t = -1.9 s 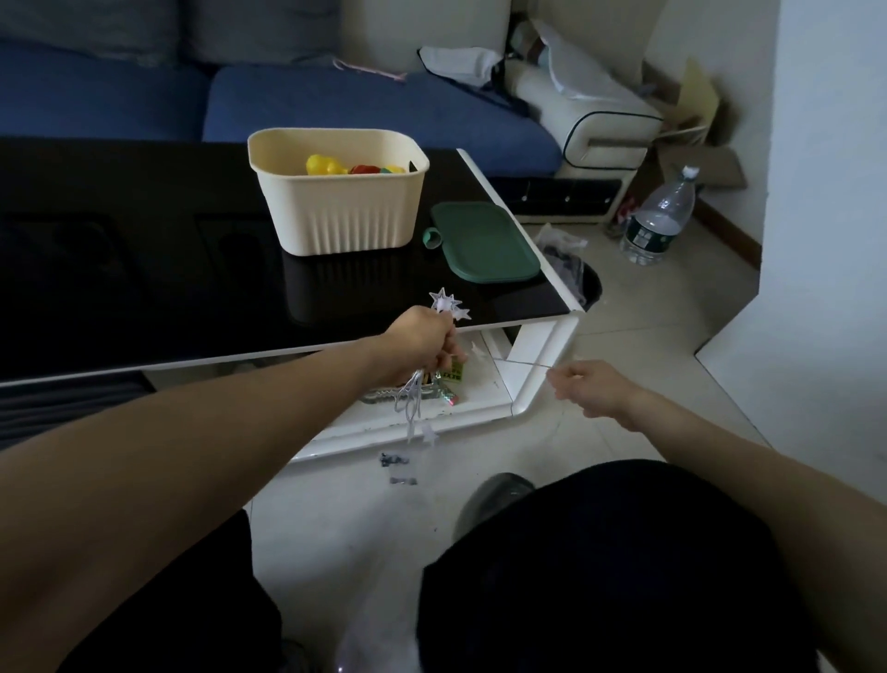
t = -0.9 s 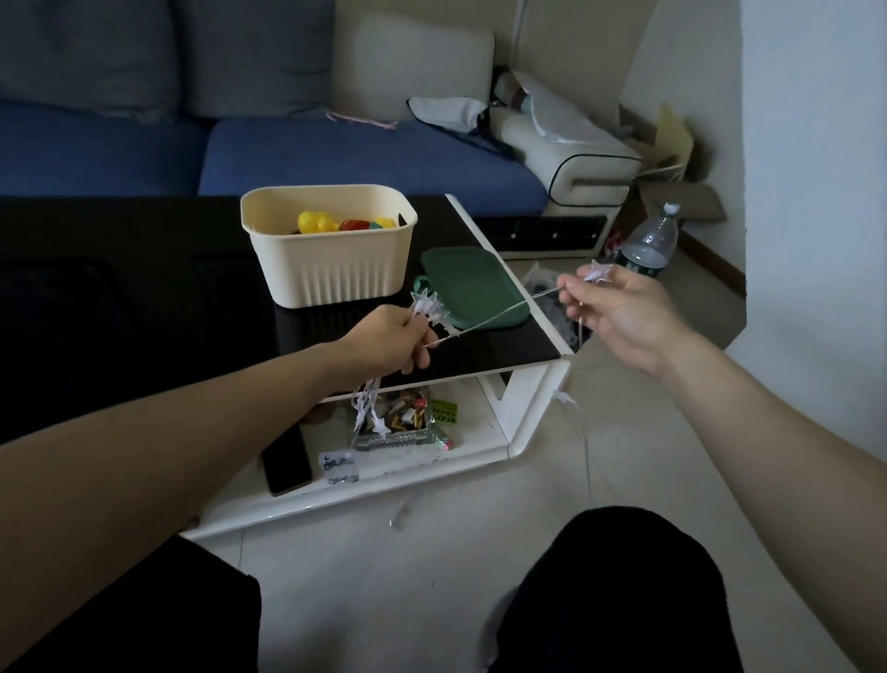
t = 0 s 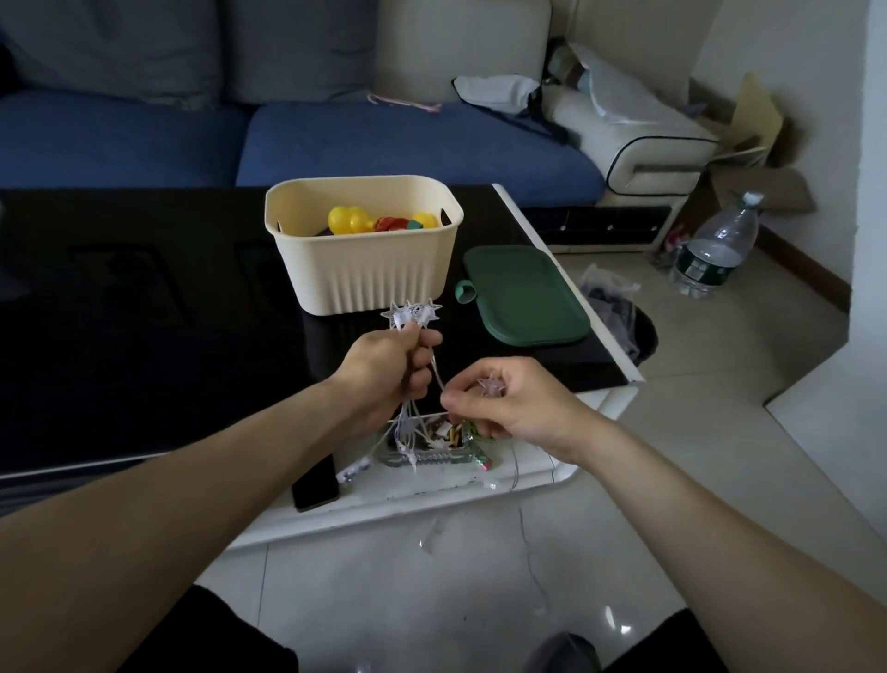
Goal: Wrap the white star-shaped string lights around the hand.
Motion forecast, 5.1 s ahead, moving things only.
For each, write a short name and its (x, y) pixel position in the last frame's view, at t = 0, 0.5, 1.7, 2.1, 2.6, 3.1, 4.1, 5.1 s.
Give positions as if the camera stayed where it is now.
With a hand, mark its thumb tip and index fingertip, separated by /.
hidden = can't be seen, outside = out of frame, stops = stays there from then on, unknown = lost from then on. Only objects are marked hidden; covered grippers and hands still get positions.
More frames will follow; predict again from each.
white star string lights: (410, 386) (387, 373) (372, 379) (396, 380) (425, 393) (441, 404) (417, 416) (386, 372)
left hand: (413, 325)/(438, 343) (381, 317)/(389, 325) (350, 318)/(362, 323) (389, 316)/(396, 327) (428, 336)/(443, 357) (450, 347)/(478, 376) (421, 370)/(430, 389) (357, 303)/(373, 315)
right hand: (444, 400)/(445, 396) (488, 396)/(492, 387) (588, 453)/(554, 418) (557, 332)/(553, 384) (514, 378)/(490, 378) (465, 364)/(481, 358) (444, 372)/(432, 351) (435, 395)/(442, 414)

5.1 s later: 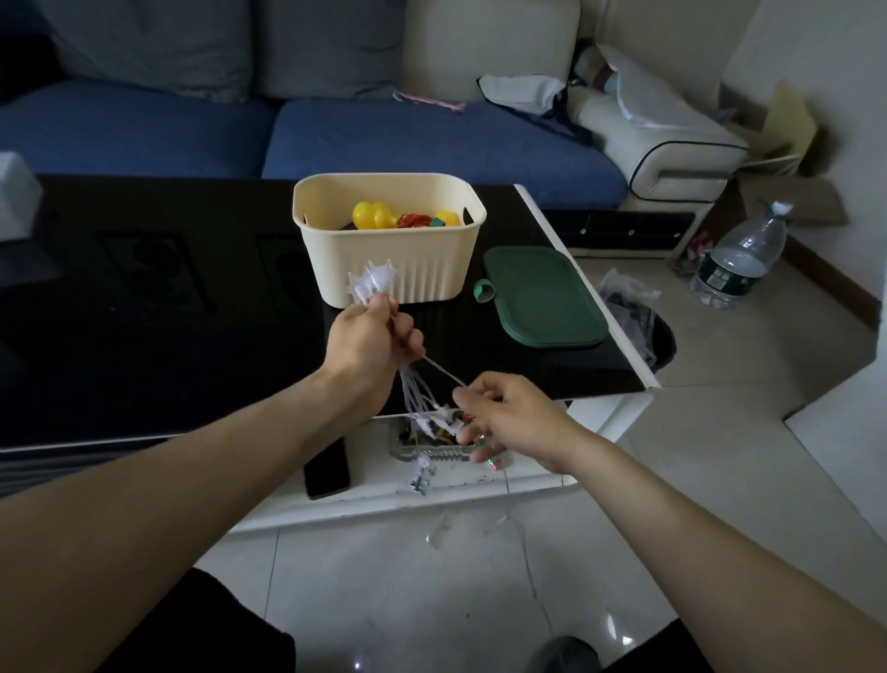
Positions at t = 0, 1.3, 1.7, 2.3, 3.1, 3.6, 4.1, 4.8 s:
white star string lights: (405, 366) (369, 360) (363, 365) (380, 363) (448, 404) (456, 403) (449, 404) (408, 373)
left hand: (379, 298)/(395, 309) (344, 276)/(364, 297) (337, 275)/(357, 297) (371, 282)/(389, 308) (462, 341)/(484, 376) (478, 347)/(472, 374) (470, 349)/(466, 378) (391, 298)/(416, 318)
right hand: (452, 392)/(458, 410) (495, 433)/(517, 449) (520, 443)/(545, 459) (543, 400)/(522, 381) (469, 357)/(482, 327) (487, 349)/(488, 359) (479, 358)/(473, 353) (454, 436)/(470, 455)

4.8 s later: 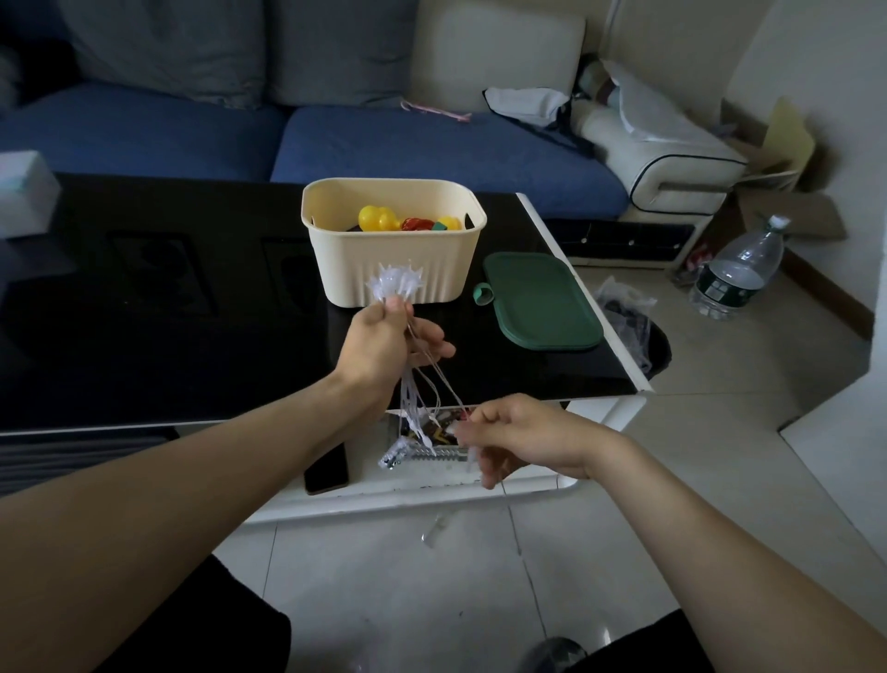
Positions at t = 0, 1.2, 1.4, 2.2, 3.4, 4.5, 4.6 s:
white star string lights: (407, 368) (372, 356) (381, 358) (421, 415) (418, 412) (372, 349) (367, 349)
left hand: (393, 296)/(416, 315) (362, 293)/(361, 294) (376, 293)/(382, 300) (449, 358)/(449, 375) (446, 351)/(443, 375) (347, 273)/(354, 287) (338, 271)/(343, 286)
right hand: (449, 428)/(464, 448) (516, 357)/(516, 381) (504, 359)/(503, 373) (443, 391)/(459, 360) (455, 365)/(448, 354) (456, 440)/(476, 453) (478, 438)/(500, 453)

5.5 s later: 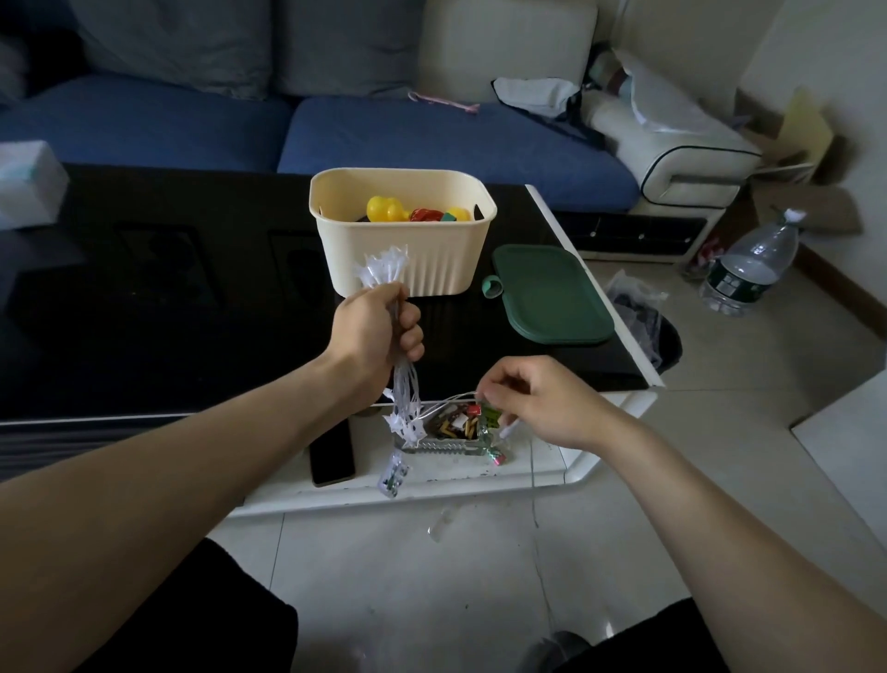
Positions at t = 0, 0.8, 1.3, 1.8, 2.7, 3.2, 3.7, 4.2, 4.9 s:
white star string lights: (402, 358) (423, 398) (429, 410) (410, 382) (430, 398) (433, 408) (434, 405) (438, 411) (426, 392)
left hand: (400, 295)/(404, 301) (441, 337)/(449, 350) (453, 355)/(459, 374) (426, 324)/(431, 332) (451, 341)/(466, 370) (458, 347)/(475, 364) (466, 345)/(465, 374) (467, 344)/(469, 383) (428, 316)/(442, 350)
right hand: (481, 388)/(475, 397) (445, 403)/(474, 391) (430, 424)/(466, 376) (486, 403)/(489, 432) (460, 358)/(465, 345) (459, 362)/(462, 343) (471, 351)/(462, 347) (464, 355)/(464, 346) (442, 384)/(449, 346)

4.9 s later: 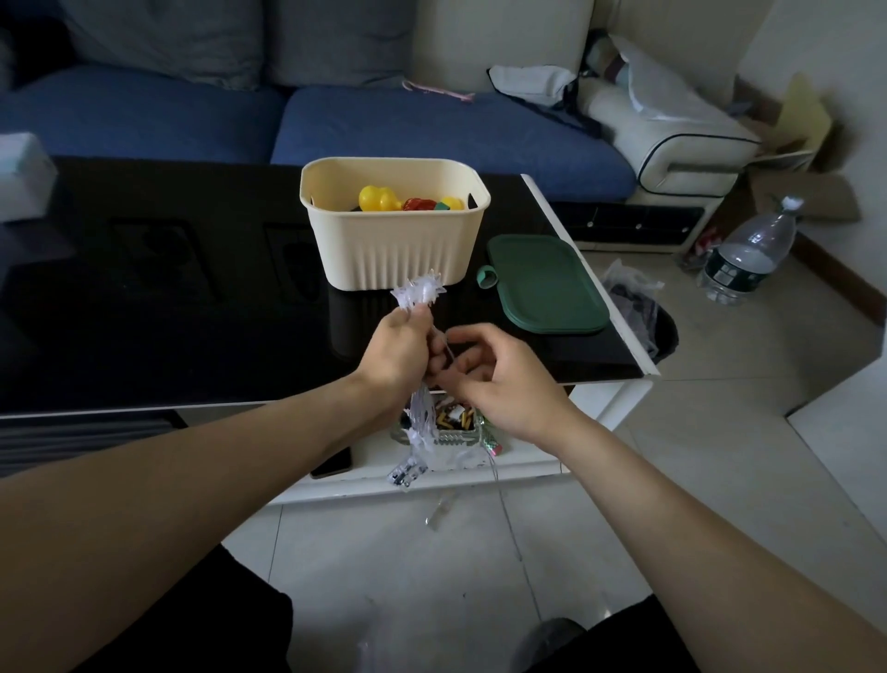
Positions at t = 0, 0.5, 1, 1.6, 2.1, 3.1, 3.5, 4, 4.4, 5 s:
white star string lights: (419, 382) (413, 355) (416, 365) (384, 338) (367, 337) (423, 365) (448, 402) (438, 402) (439, 412) (406, 347)
left hand: (421, 306)/(435, 339) (399, 277)/(411, 302) (404, 291)/(418, 316) (351, 261)/(368, 278) (333, 262)/(348, 281) (428, 302)/(435, 315) (464, 329)/(479, 359) (465, 334)/(478, 354) (460, 340)/(463, 369) (395, 274)/(409, 297)
right hand: (434, 373)/(442, 335) (464, 469)/(471, 471) (517, 371)/(521, 399) (525, 386)/(534, 397) (542, 403)/(559, 416) (486, 346)/(491, 344) (467, 345)/(472, 343) (470, 344)/(465, 332) (464, 357)/(478, 351) (447, 437)/(460, 447)

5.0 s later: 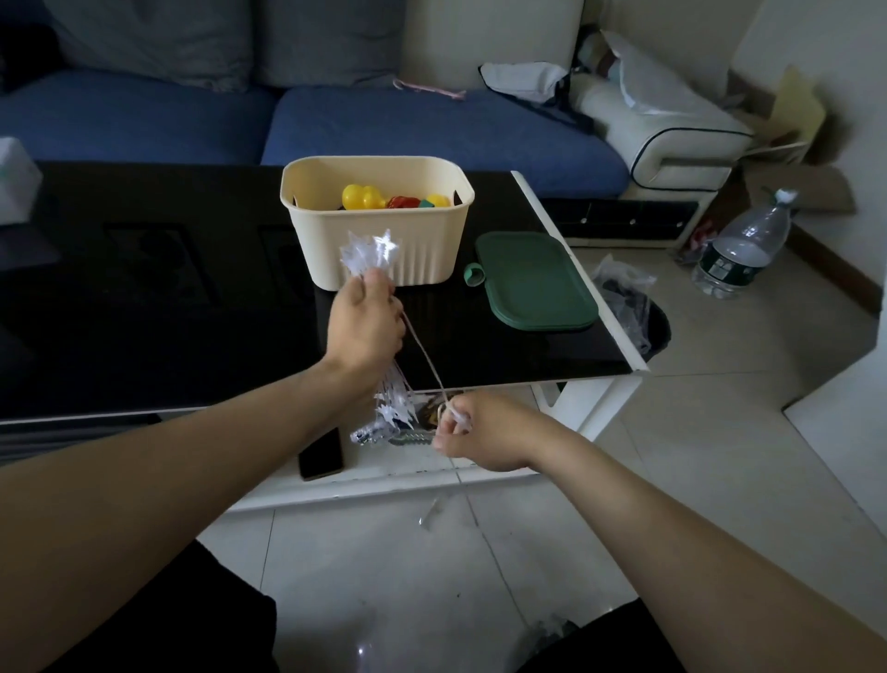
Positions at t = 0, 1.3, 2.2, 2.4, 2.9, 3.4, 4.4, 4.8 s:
white star string lights: (387, 347) (343, 340) (367, 345) (372, 345) (402, 378) (409, 405) (400, 401) (398, 385)
left hand: (374, 273)/(388, 296) (314, 262)/(336, 276) (367, 275)/(377, 292) (370, 275)/(380, 293) (411, 304)/(424, 329) (447, 333)/(441, 367) (425, 335)/(422, 359) (419, 312)/(423, 338)
right hand: (431, 437)/(444, 447) (495, 391)/(508, 415) (475, 373)/(453, 343) (501, 317)/(462, 343) (451, 357)/(436, 356) (454, 354)/(451, 357) (437, 350)/(426, 331) (426, 357)/(434, 341)

